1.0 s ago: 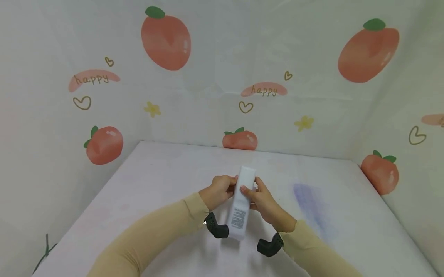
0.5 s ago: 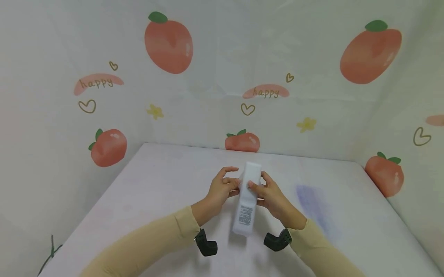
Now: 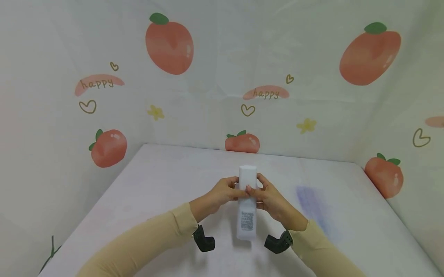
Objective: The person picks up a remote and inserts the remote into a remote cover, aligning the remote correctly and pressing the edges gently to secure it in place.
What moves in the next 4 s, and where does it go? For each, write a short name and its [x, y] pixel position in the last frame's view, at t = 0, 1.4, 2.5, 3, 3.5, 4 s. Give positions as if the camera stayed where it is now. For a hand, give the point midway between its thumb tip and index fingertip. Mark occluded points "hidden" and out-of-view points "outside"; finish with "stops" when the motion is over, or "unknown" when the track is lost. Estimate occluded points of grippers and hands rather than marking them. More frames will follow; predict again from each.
left hand: [246, 190] [246, 192] [245, 189] [242, 192] [240, 184] [238, 178]

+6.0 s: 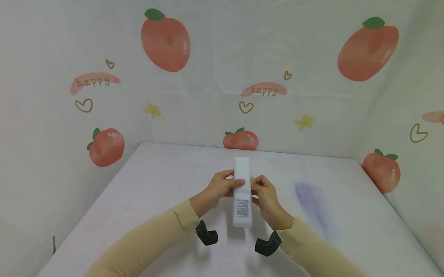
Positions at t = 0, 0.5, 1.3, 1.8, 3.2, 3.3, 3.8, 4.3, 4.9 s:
white remote in translucent cover: [242, 192] [243, 196] [243, 191] [244, 197] [245, 199] [245, 199] [245, 203] stops
left hand: [241, 178] [243, 183] [240, 179] [244, 187] [238, 186] [238, 188] [233, 195] [236, 178] [233, 167]

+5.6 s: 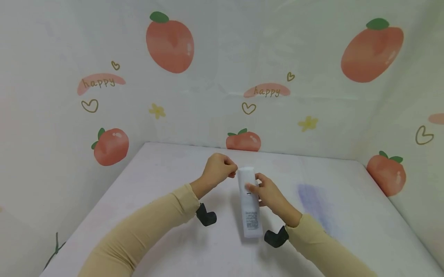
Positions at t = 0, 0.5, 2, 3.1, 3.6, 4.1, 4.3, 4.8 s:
white remote in translucent cover: [250, 202] [246, 199] [246, 198] [245, 205] [245, 210] [248, 202] [248, 201] [252, 200]
left hand: [234, 170] [242, 167] [245, 170] [248, 176] [250, 180] [251, 173] [248, 170] [247, 168]
right hand: [246, 184] [247, 180] [257, 173] [252, 187] [261, 181] [260, 177] [256, 175] [253, 172]

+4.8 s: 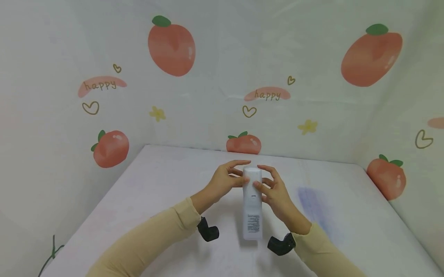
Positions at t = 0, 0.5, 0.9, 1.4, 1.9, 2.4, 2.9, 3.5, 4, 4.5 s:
white remote in translucent cover: [253, 203] [254, 205] [252, 205] [249, 199] [248, 202] [250, 205] [254, 203] [253, 201] [251, 196] [252, 188]
left hand: [248, 171] [246, 173] [246, 171] [242, 166] [245, 172] [246, 177] [247, 177] [248, 182] [244, 180] [245, 185]
right hand: [253, 175] [253, 179] [252, 176] [255, 170] [254, 174] [257, 176] [260, 174] [259, 173] [256, 187] [257, 185]

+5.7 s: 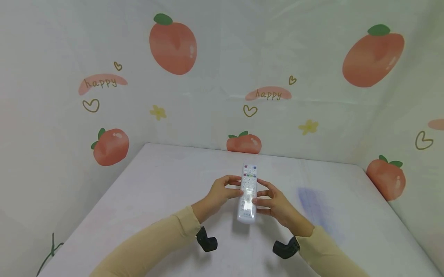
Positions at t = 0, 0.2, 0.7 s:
white remote in translucent cover: [248, 194] [247, 199] [246, 206]
left hand: [241, 186] [240, 192] [239, 200]
right hand: [254, 191] [253, 196] [251, 204]

